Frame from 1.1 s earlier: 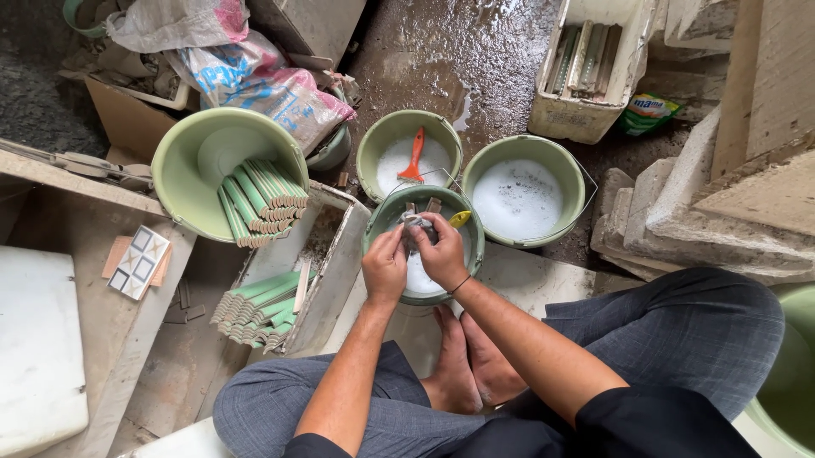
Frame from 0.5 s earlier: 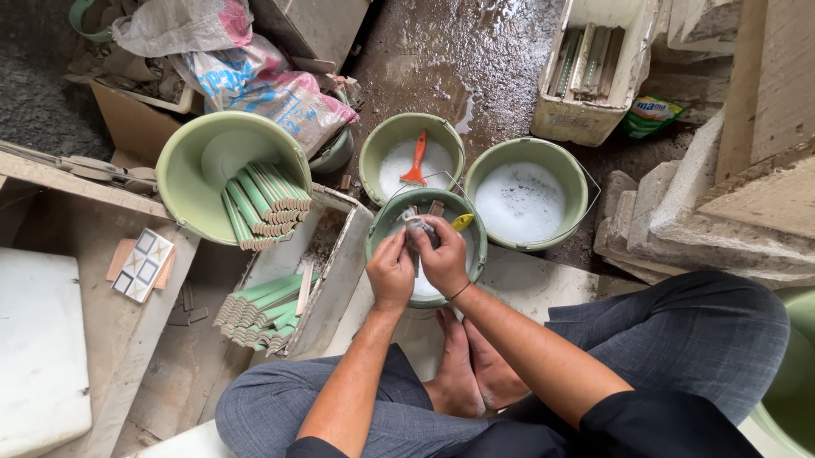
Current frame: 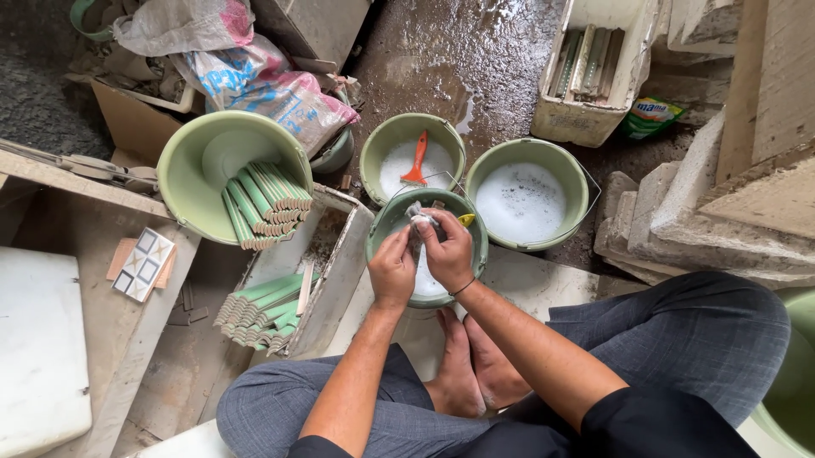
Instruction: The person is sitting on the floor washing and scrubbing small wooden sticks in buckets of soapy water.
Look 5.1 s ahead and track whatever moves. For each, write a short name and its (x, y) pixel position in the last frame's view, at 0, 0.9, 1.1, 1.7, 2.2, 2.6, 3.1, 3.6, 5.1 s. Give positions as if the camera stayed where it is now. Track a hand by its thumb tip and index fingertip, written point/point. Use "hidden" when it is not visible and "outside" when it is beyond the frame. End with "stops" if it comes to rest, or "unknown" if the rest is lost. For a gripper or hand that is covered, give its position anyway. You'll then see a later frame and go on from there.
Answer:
green and tan trim stick: (414, 237) (414, 253) (415, 260) (399, 245) (418, 254) (359, 232) (379, 220) (380, 252) (394, 256)
small gray scrubbing cloth: (420, 218) (414, 237) (412, 233) (411, 247) (408, 240) (416, 242) (440, 224) (429, 239) (427, 226)
left hand: (406, 240)/(412, 225) (395, 234)/(392, 215) (399, 235)/(398, 215) (358, 228)/(344, 211) (390, 234)/(384, 216) (315, 229)/(295, 216) (372, 234)/(358, 235) (408, 236)/(410, 235) (369, 224)/(389, 207)
right hand: (419, 219)/(421, 215) (406, 235)/(408, 232) (408, 232)/(410, 229) (402, 247)/(405, 241) (404, 238)/(405, 234) (410, 243)/(410, 237) (434, 223)/(433, 219) (424, 231)/(421, 232) (421, 213)/(425, 207)

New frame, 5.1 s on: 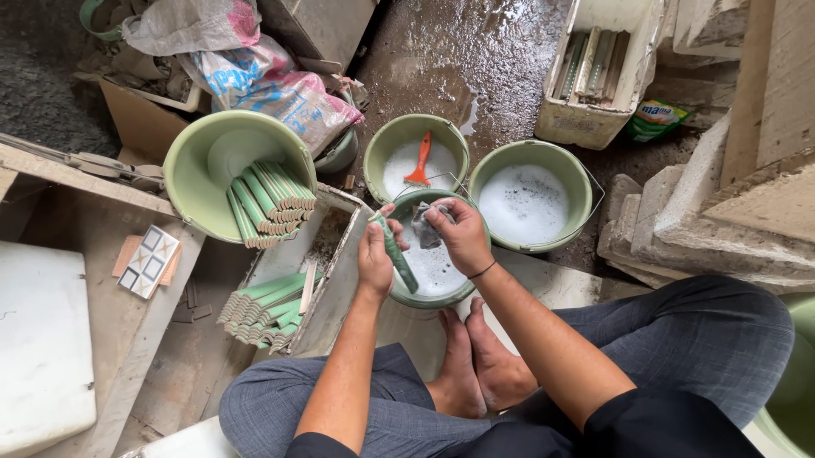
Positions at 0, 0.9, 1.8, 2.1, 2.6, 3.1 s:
green and tan trim stick: (396, 254) (400, 255) (411, 258) (418, 244) (407, 224) (426, 243)
small gray scrubbing cloth: (429, 225) (412, 247) (425, 222) (438, 213) (415, 243) (446, 215)
left hand: (371, 222)/(392, 206) (362, 222)/(388, 210) (414, 230)/(415, 213) (424, 246)/(426, 236) (397, 229)/(416, 246) (415, 257)/(422, 253)
right hand: (424, 211)/(427, 206) (400, 254)/(399, 242) (422, 221)/(422, 216) (434, 214)/(429, 204) (408, 244)/(407, 241) (444, 213)/(446, 211)

